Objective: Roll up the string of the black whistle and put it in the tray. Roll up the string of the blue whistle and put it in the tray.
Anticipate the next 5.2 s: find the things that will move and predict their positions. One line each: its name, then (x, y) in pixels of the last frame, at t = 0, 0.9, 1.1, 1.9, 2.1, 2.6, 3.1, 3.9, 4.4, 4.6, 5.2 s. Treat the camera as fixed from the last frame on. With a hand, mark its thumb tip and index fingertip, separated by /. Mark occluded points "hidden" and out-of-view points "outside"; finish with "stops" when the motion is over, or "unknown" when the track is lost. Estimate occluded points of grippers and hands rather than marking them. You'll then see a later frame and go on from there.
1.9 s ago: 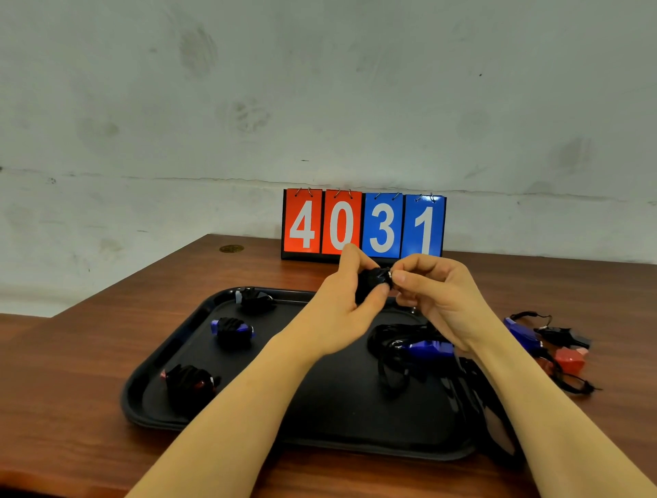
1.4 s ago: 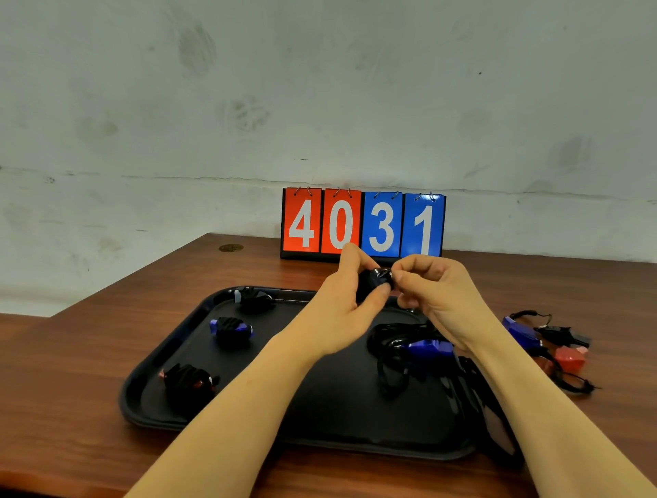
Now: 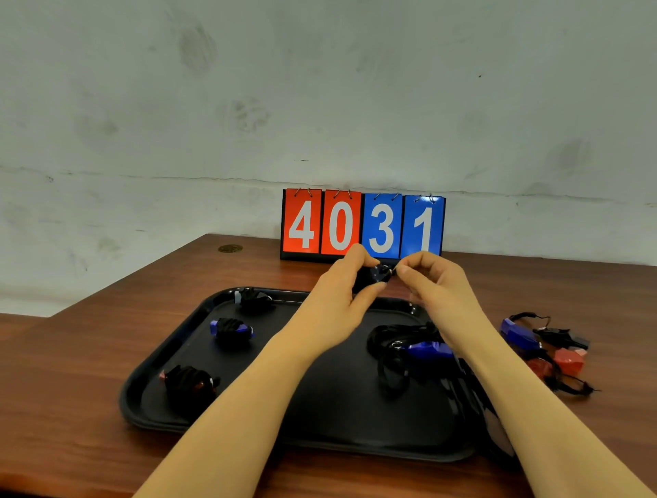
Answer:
black whistle with black string: (374, 275) (338, 283) (334, 292) (332, 304) (338, 305) stops
blue whistle with black string: (428, 351) (428, 351) hidden hidden hidden (440, 361) (447, 362) (387, 246) (373, 260) (366, 244) (344, 256)
left hand: (387, 282)/(382, 267) (338, 285)/(346, 258) (334, 298)/(335, 280) (331, 303)/(330, 270) (340, 296)/(337, 270) (410, 342)/(406, 329) (410, 340)/(408, 320) (375, 255)/(371, 247) (361, 271)/(355, 264) (354, 258)/(347, 253) (359, 267)/(357, 238)
right hand: (396, 268)/(391, 272) (362, 282)/(352, 278) (360, 294)/(346, 294) (351, 302)/(341, 294) (364, 296)/(353, 300) (427, 339)/(408, 332) (427, 349)/(409, 323) (386, 255)/(390, 237) (377, 263)/(385, 247) (352, 291)/(354, 277) (388, 257)/(373, 260)

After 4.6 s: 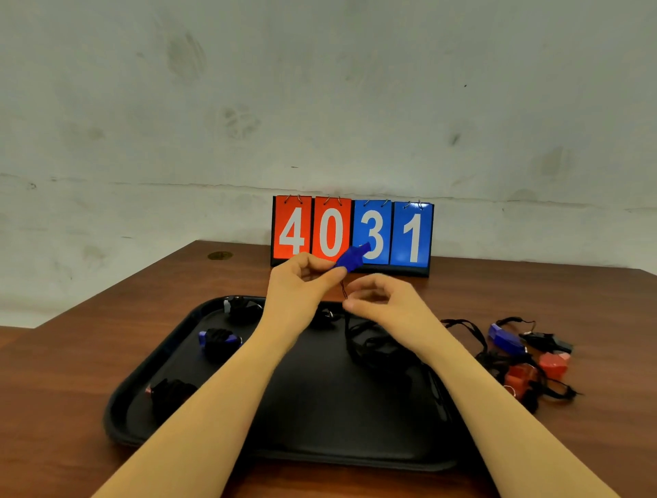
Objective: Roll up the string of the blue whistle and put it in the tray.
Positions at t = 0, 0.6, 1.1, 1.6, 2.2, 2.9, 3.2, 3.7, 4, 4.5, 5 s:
blue whistle with black string: (352, 258) (331, 269) (334, 272) (343, 276) (358, 264) (344, 283) (353, 297) (367, 310) (376, 301) (356, 274) (346, 276)
left hand: (343, 267)/(336, 262) (347, 276)/(345, 247) (339, 276)/(338, 257) (343, 280)/(340, 260) (344, 279)/(346, 263) (339, 284)/(342, 278) (341, 290)/(351, 280) (348, 303)/(353, 291) (353, 299)/(359, 285) (333, 275)/(338, 267) (322, 275)/(326, 264)
right hand: (341, 300)/(343, 285) (376, 265)/(361, 269) (394, 254)/(379, 253) (405, 259)/(396, 238) (389, 268)/(391, 273) (346, 293)/(340, 289) (354, 287)/(347, 279) (361, 283)/(357, 277) (371, 280)/(369, 275) (344, 297)/(347, 318) (345, 294)/(343, 306)

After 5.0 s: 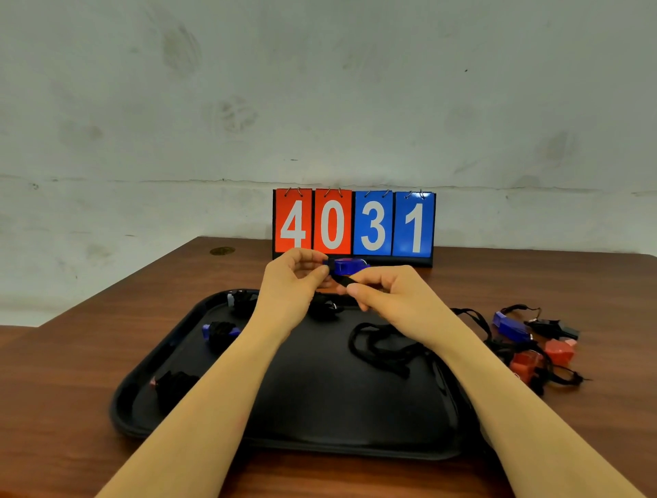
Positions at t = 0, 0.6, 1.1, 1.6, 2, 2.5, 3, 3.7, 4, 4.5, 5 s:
blue whistle with black string: (347, 267) (358, 283) (370, 298) (354, 255) (345, 265) (341, 272) (366, 292) (352, 255) (343, 262) (338, 270) (362, 287)
left hand: (323, 267)/(326, 255) (336, 275)/(345, 267) (350, 287)/(362, 281) (330, 263)/(335, 250) (321, 264)/(327, 257) (323, 267)/(330, 259) (345, 283)/(353, 276) (328, 261)/(332, 249) (319, 260)/(324, 252) (318, 265)/(326, 254) (340, 276)/(349, 268)
right hand: (346, 284)/(345, 297) (365, 267)/(354, 257) (380, 261)/(378, 254) (356, 271)/(349, 283) (341, 287)/(339, 310) (355, 273)/(352, 274) (369, 265)/(365, 260) (355, 275)/(346, 277) (343, 286)/(337, 298) (356, 272)/(347, 266) (371, 264)/(362, 262)

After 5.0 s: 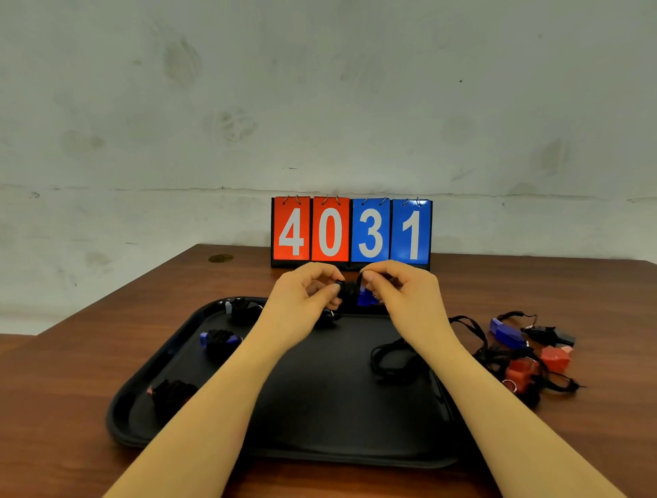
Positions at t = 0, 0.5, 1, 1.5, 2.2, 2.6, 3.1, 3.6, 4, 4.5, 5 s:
blue whistle with black string: (358, 295) (359, 275) (339, 263) (333, 278) (358, 291) (355, 273) (348, 264) (345, 273) (344, 281) (342, 285) (340, 290)
left hand: (336, 284)/(345, 276) (333, 277)/(341, 265) (318, 266)/(322, 255) (314, 271)/(322, 261) (335, 279)/(347, 275) (331, 276)/(338, 266) (328, 273)/(329, 263) (349, 289)/(336, 276) (353, 291)/(348, 269) (354, 296)/(345, 277) (350, 302)/(346, 281)
right hand: (367, 272)/(358, 270) (366, 276)/(360, 276) (343, 291)/(341, 311) (352, 280)/(342, 275) (372, 268)/(366, 264) (369, 268)/(366, 261) (361, 268)/(354, 260) (360, 272)/(354, 269) (361, 280)/(356, 279) (358, 280)/(356, 274) (362, 279)/(354, 274)

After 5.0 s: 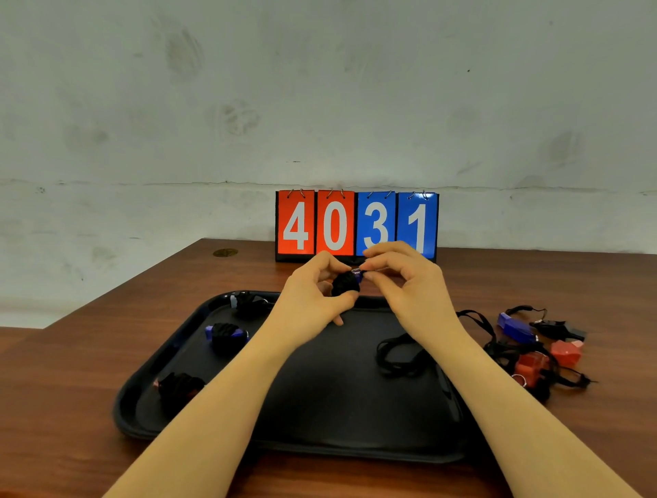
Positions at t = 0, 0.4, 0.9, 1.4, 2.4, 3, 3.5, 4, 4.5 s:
left hand: (356, 295)/(352, 274) (352, 289)/(351, 271) (341, 277)/(350, 274) (352, 279)/(355, 279) (352, 286)/(360, 282) (355, 280)/(367, 277) (349, 272)/(356, 267) (362, 293)/(356, 266) (360, 285)/(365, 264)
right hand: (368, 271)/(360, 266) (362, 276)/(355, 268) (351, 280)/(345, 271) (352, 289)/(351, 280) (356, 295)/(352, 290) (357, 292)/(362, 287) (354, 284)/(357, 269) (356, 283)/(354, 278) (370, 272)/(364, 270)

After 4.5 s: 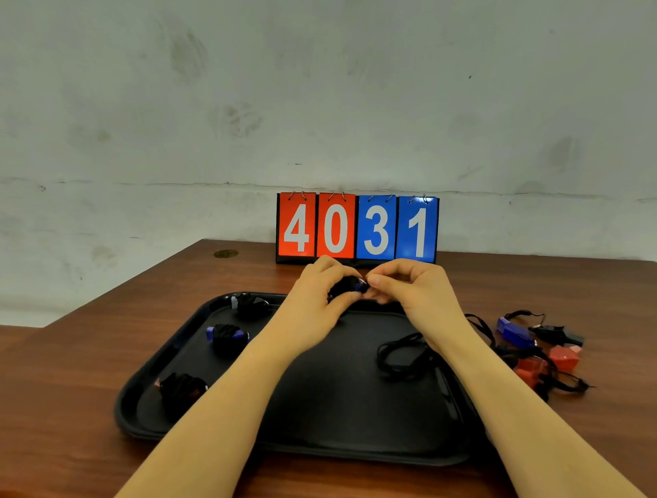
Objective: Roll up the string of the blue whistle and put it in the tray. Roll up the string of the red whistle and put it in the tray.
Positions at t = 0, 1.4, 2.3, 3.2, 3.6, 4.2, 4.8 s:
blue whistle with black string: (348, 287) (314, 349) (321, 357) stops
red whistle with black string: (531, 370) (531, 370) (531, 370) (531, 370) (531, 370) (497, 369) (482, 364)
left hand: (361, 288)/(366, 267) (316, 344)/(316, 324) (401, 343)/(398, 328) (361, 274)/(365, 272) (346, 261)/(353, 260) (410, 318)/(407, 321) (471, 305)/(475, 317)
right hand: (371, 275)/(365, 273) (347, 328)/(328, 332) (437, 331)/(413, 321) (408, 313)/(406, 314) (418, 310)/(417, 321) (446, 273)/(427, 268) (525, 280)/(501, 260)

